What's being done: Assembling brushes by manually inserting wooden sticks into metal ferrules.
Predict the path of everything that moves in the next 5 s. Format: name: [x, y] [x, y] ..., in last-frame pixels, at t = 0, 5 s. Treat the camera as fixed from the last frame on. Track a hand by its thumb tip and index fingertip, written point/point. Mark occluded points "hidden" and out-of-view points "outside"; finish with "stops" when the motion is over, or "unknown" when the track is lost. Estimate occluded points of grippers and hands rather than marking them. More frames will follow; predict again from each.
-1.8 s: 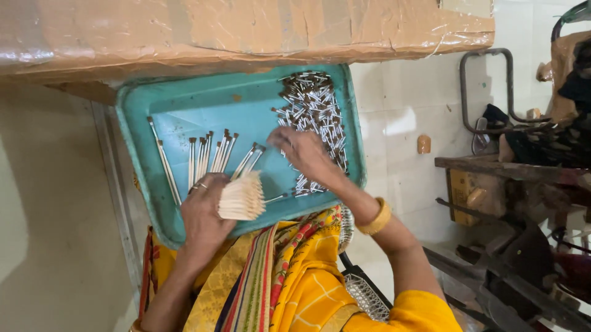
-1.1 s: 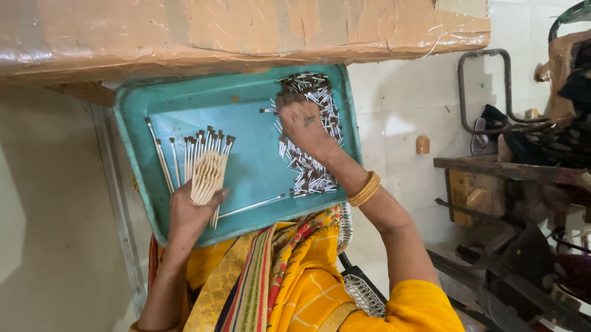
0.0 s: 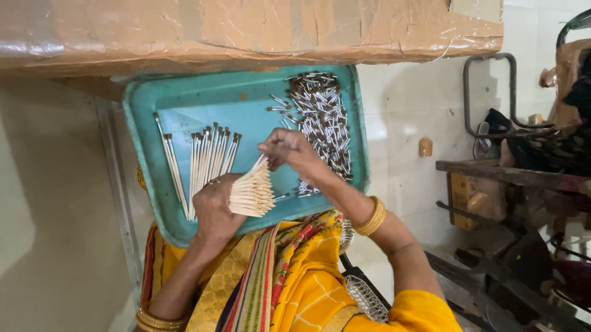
right hand: [265, 142]/[267, 148] [274, 121]/[280, 118]

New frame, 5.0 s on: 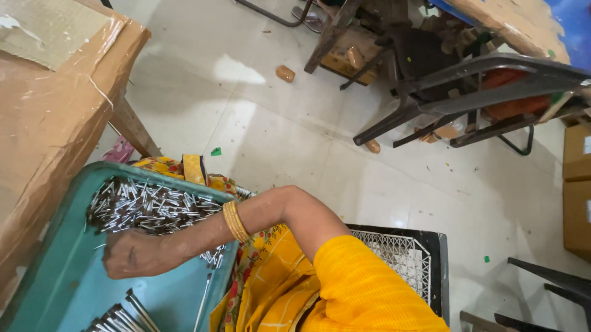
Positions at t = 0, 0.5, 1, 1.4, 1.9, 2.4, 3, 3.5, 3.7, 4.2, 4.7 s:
wooden brush with metal ferrule: hidden hidden [132, 313] [129, 316] outside [111, 321] hidden hidden hidden hidden hidden
right hand: [127, 264]/[125, 258] [124, 262]/[123, 254] [125, 282]/[126, 278] [114, 283]/[111, 290] [89, 292]/[97, 289] [90, 250]/[74, 254] [80, 280]/[91, 279] [98, 286]/[108, 284] [101, 286]/[110, 284] [102, 267]/[99, 257] [80, 267]/[86, 264]

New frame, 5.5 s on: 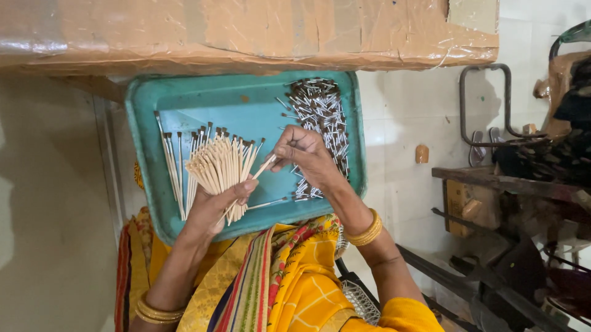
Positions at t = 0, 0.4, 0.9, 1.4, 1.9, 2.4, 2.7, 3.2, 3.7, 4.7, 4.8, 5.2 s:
bundle of wooden sticks: [221, 172] [221, 173] [231, 174] [202, 181] [215, 176] [244, 198] [204, 186] [220, 173] [223, 174] [207, 182] [210, 180] [222, 178]
wooden brush with metal ferrule: [255, 177] [252, 183] [261, 175] [243, 175] hidden hidden hidden hidden hidden hidden hidden hidden
wooden brush with metal ferrule: hidden hidden hidden hidden [235, 190] [261, 173] [265, 199] stops
wooden brush with metal ferrule: hidden hidden hidden hidden hidden hidden hidden [248, 165] [242, 188] [225, 142] stops
left hand: [251, 184]/[245, 174] [250, 187]/[246, 179] [253, 190]/[249, 175] [223, 188]/[217, 181] [238, 183]/[239, 175] [246, 201]/[239, 183] [219, 193]/[214, 180] [245, 179]/[243, 168] [246, 186]/[244, 174] [229, 193]/[225, 187] [230, 190]/[227, 180] [245, 187]/[248, 179]
right hand: [279, 146]/[280, 150] [286, 143]/[287, 147] [276, 153]/[276, 158] [278, 104]/[276, 100] [274, 136]/[274, 139] [270, 155]/[270, 160] [291, 134]/[287, 110] [277, 132]/[274, 134] [276, 138]/[276, 140] [296, 127]/[291, 123] [295, 123]/[294, 118] [290, 133]/[288, 138]

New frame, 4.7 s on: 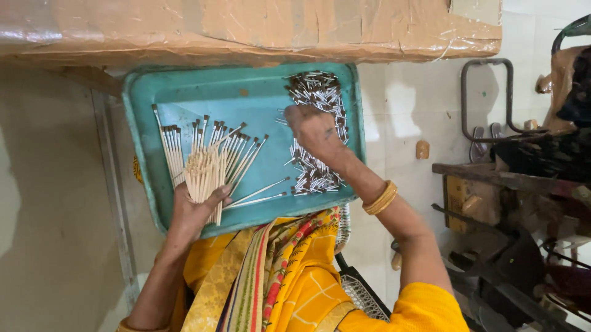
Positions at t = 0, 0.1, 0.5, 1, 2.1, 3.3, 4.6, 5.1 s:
bundle of wooden sticks: [205, 176] [208, 174] [219, 171] [233, 182] [257, 194] [236, 180] [217, 171] [258, 183]
wooden brush with metal ferrule: hidden hidden [249, 178] [261, 154] hidden hidden hidden hidden
wooden brush with metal ferrule: hidden hidden hidden hidden hidden hidden [254, 163] [255, 184]
left hand: [227, 187]/[224, 181] [228, 183]/[225, 174] [243, 181]/[245, 172] [234, 187]/[229, 171] [261, 195]/[252, 177] [250, 185]/[244, 175] [245, 177]/[242, 169] [243, 195]/[245, 173]
right hand: [294, 121]/[290, 116] [293, 116]/[292, 111] [288, 125]/[286, 131] [273, 135]/[277, 131] [273, 143]/[274, 149] [272, 138]/[272, 144] [268, 138]/[270, 140] [292, 105]/[291, 101]

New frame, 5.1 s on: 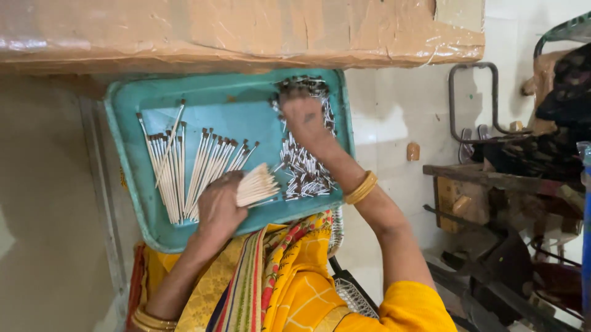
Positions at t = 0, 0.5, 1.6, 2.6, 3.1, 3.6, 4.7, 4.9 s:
bundle of wooden sticks: [254, 187] [210, 174] [193, 184] [212, 179] [161, 236] hidden [253, 182] [221, 176]
wooden brush with metal ferrule: hidden [238, 172] [220, 164] hidden hidden hidden hidden hidden
wooden brush with metal ferrule: hidden hidden hidden [240, 190] [252, 171] stops
wooden brush with metal ferrule: hidden hidden hidden [243, 165] hidden hidden [263, 157] [243, 151]
left hand: [238, 200]/[241, 178] [237, 181]/[231, 171] [215, 193]/[211, 185] [240, 185]/[238, 178] [190, 234]/[172, 223] unknown
right hand: [287, 110]/[286, 106] [272, 126]/[272, 123] [279, 111]/[271, 99] [270, 140]/[272, 142] [211, 144]/[209, 139] [164, 165]/[149, 155] [268, 136]/[270, 142] [272, 115]/[267, 109]

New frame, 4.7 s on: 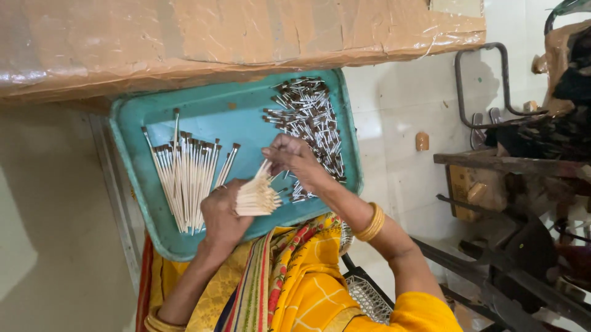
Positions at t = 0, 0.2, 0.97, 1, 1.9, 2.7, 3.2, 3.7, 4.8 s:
bundle of wooden sticks: [255, 196] [222, 194] [209, 185] [208, 185] [190, 188] [224, 197] [198, 188] [205, 186] [193, 187]
wooden brush with metal ferrule: [263, 171] [242, 166] hidden hidden hidden hidden hidden hidden hidden
wooden brush with metal ferrule: hidden hidden hidden hidden hidden [235, 172] [223, 174] stops
wooden brush with metal ferrule: hidden hidden hidden hidden hidden hidden hidden [208, 198] [222, 180]
left hand: [255, 198]/[250, 184] [230, 199]/[225, 182] [232, 187]/[235, 179] [233, 187]/[236, 180] [215, 192]/[211, 183] [222, 207]/[222, 189] [221, 194]/[207, 192] [229, 189]/[230, 183] [218, 192]/[215, 182]
right hand: [267, 149]/[270, 154] [271, 125]/[265, 120] [269, 135]/[265, 133] [268, 136]/[264, 135] [239, 129]/[235, 124] [260, 146]/[257, 146] [266, 113]/[264, 103] [261, 135]/[262, 142] [265, 121]/[266, 116]

